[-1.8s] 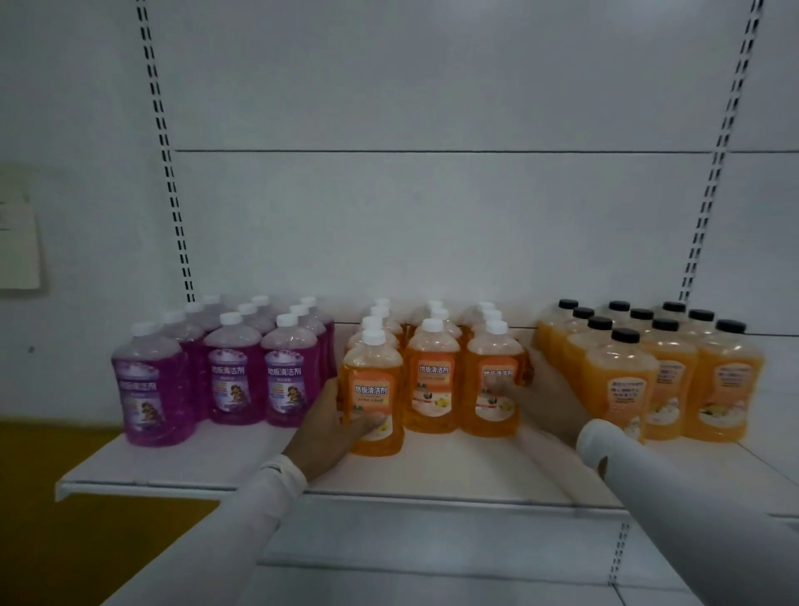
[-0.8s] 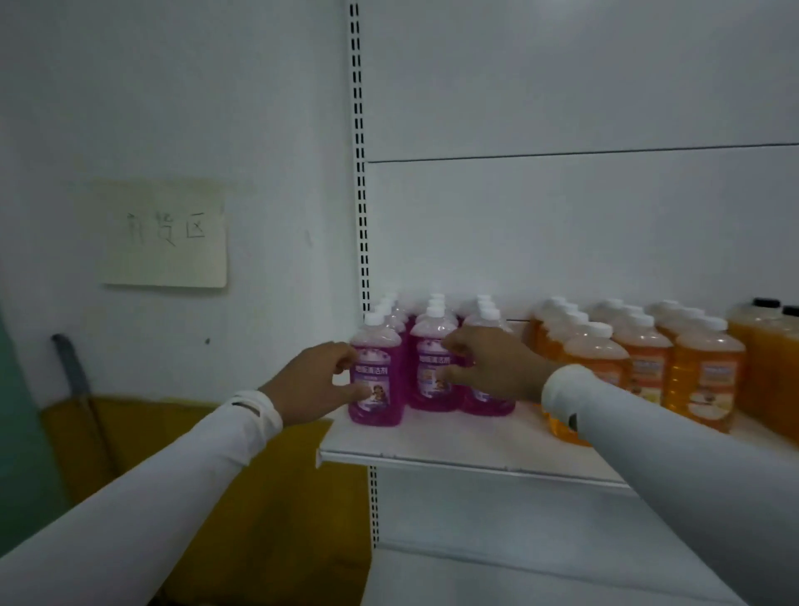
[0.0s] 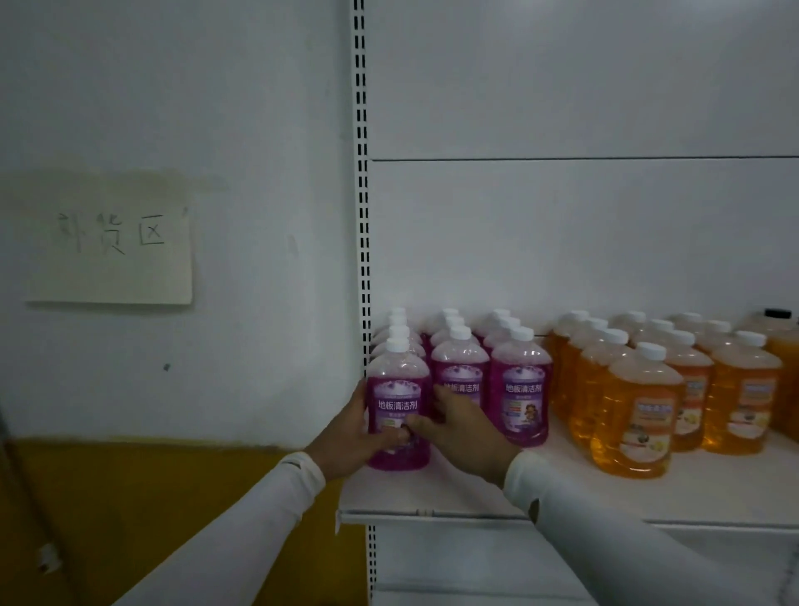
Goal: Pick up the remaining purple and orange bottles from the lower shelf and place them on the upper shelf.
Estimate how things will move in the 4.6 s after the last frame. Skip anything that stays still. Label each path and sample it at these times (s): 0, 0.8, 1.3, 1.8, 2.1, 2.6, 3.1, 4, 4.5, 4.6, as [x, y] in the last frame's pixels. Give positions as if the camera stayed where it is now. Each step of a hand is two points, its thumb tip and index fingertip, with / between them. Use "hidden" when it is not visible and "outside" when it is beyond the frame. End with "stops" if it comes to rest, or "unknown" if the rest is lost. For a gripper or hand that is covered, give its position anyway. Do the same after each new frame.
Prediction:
left hand: [411, 437]/[392, 381] [375, 345]/[388, 340] [397, 372]/[397, 338] [393, 411]/[396, 345] [393, 410]/[396, 357] [371, 390]/[377, 345] [370, 353]/[366, 363] [369, 345]/[367, 344] [376, 349]/[375, 346] [392, 359]/[385, 355]
right hand: [402, 418]/[410, 396] [395, 338]/[385, 340] [398, 376]/[409, 366] [403, 393]/[414, 367] [400, 387]/[423, 362] [413, 332]/[432, 335] [420, 340]/[431, 343] [422, 331]/[433, 333] [465, 346]/[460, 326] [488, 356]/[481, 341]

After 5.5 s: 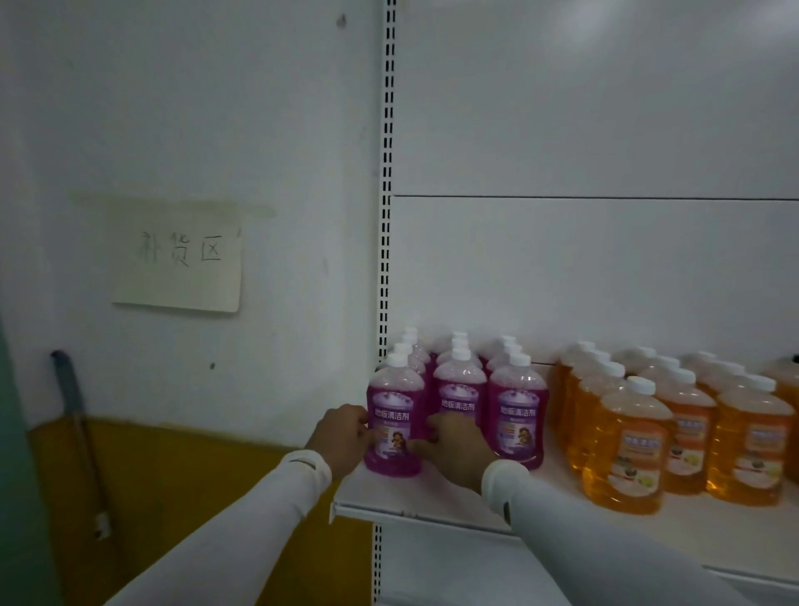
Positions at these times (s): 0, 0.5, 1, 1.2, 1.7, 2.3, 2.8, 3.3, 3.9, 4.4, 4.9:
left hand: [380, 431]/[373, 435] [381, 438]/[365, 439] [476, 473]/[464, 455] [494, 460]/[479, 445] [471, 444]/[464, 426] [464, 391]/[460, 390] [440, 381]/[429, 372] [444, 348]/[440, 354] [444, 347]/[444, 351] [487, 347]/[484, 350] [496, 366]/[493, 363]
right hand: [411, 443]/[421, 445] [414, 446]/[425, 445] [507, 452]/[507, 443] [537, 443]/[539, 430] [474, 444]/[468, 428] [482, 381]/[484, 382] [471, 386]/[489, 382] [483, 349]/[487, 352] [482, 347]/[486, 349] [532, 360]/[539, 362] [533, 365]/[532, 369]

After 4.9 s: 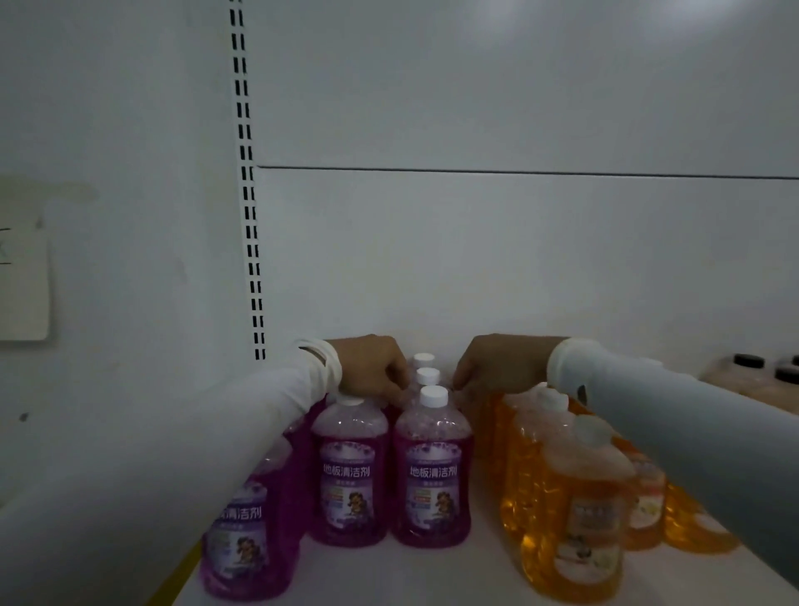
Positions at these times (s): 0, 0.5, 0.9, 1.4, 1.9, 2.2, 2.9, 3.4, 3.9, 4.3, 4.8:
left hand: [407, 401]/[405, 395] [414, 441]/[399, 424] [410, 436]/[392, 419] [431, 429]/[432, 398] [587, 507]/[537, 484] [566, 490]/[524, 481] [529, 420]/[517, 441] [520, 428]/[523, 447] [507, 386]/[506, 400] [491, 401]/[491, 408] [500, 395]/[500, 402]
right hand: [455, 395]/[454, 399] [467, 431]/[462, 431] [454, 439]/[460, 427] [513, 412]/[507, 378] [644, 490]/[623, 466] [608, 497]/[600, 480] [594, 418]/[578, 404] [577, 428]/[561, 417] [571, 386]/[574, 384] [560, 401]/[559, 405] [556, 397]/[547, 396]

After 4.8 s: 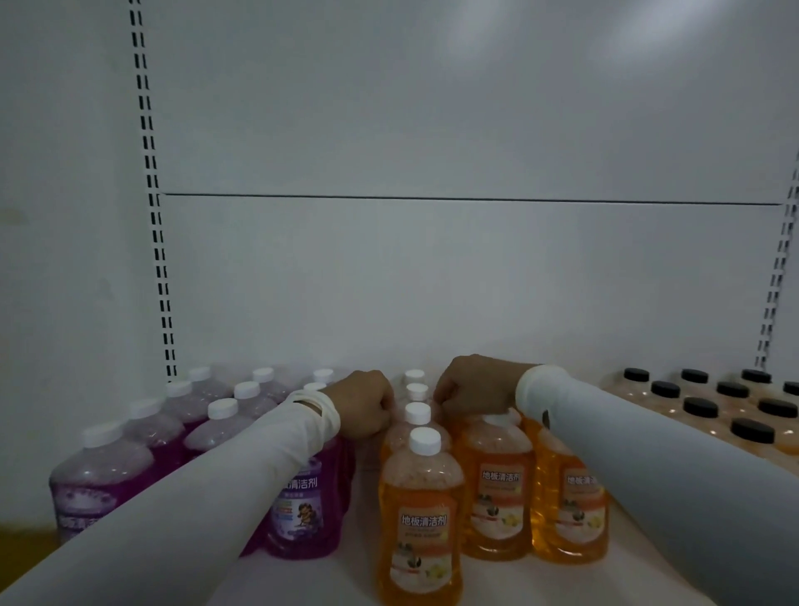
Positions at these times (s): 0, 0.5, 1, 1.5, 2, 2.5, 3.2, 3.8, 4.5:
left hand: [385, 409]/[390, 416] [456, 397]/[445, 397] [479, 450]/[467, 439] [494, 457]/[478, 439] [478, 411]/[474, 406] [473, 419]/[473, 410] [462, 387]/[462, 386] [457, 390]/[459, 391] [522, 393]/[512, 392]
right hand: [438, 411]/[436, 410] [510, 389]/[512, 384] [525, 463]/[529, 447] [535, 456]/[524, 437] [534, 407]/[524, 395] [521, 413]/[507, 412] [510, 382]/[502, 376] [504, 394]/[494, 398] [564, 385]/[557, 386]

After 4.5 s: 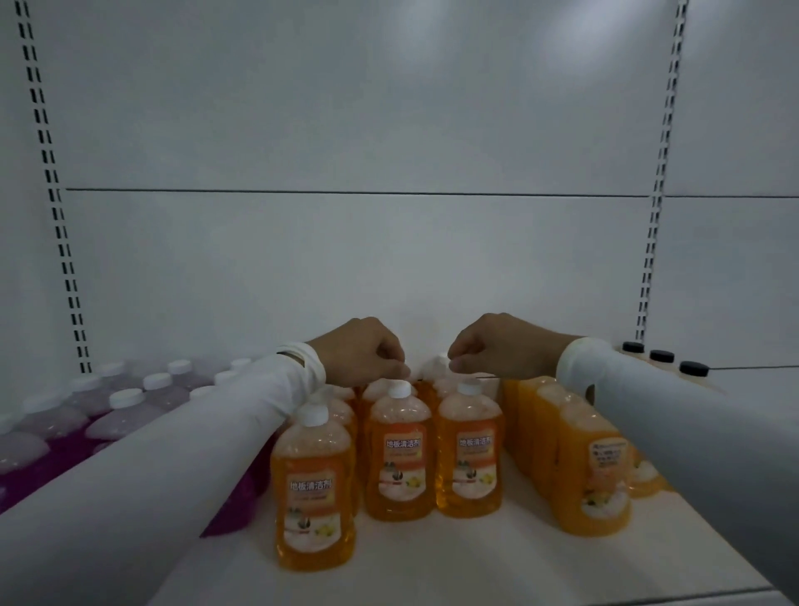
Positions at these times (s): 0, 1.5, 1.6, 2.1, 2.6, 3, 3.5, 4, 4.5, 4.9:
left hand: [409, 368]/[404, 369] [444, 408]/[431, 404] [438, 392]/[436, 390] [434, 391]/[429, 394] [517, 366]/[500, 357] [592, 432]/[560, 412] [582, 426]/[562, 434] [553, 395]/[536, 380] [548, 395]/[542, 389] [577, 340]/[567, 342]
right hand: [448, 360]/[448, 362] [502, 391]/[486, 378] [497, 382]/[487, 367] [479, 392]/[479, 394] [545, 348]/[537, 334] [641, 408]/[615, 386] [626, 427]/[602, 401] [595, 391]/[582, 381] [589, 383]/[577, 378] [620, 337]/[605, 335]

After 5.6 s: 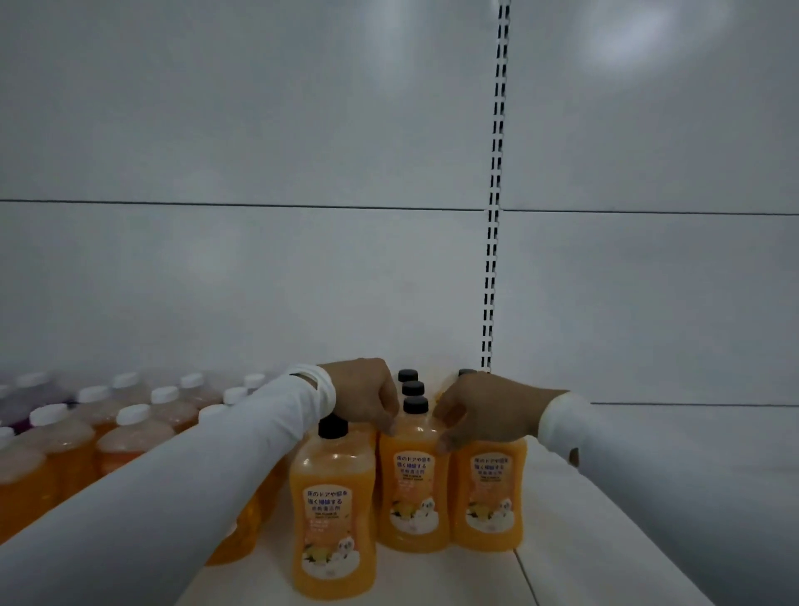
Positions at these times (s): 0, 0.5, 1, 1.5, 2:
left hand: [398, 425]/[394, 418] [393, 389]/[392, 389] [398, 408]/[395, 404] [396, 389]/[393, 388] [432, 358]/[427, 358]
right hand: [432, 445]/[446, 434] [446, 389]/[446, 382] [434, 408]/[421, 405] [433, 388]/[426, 391] [475, 346]/[469, 348]

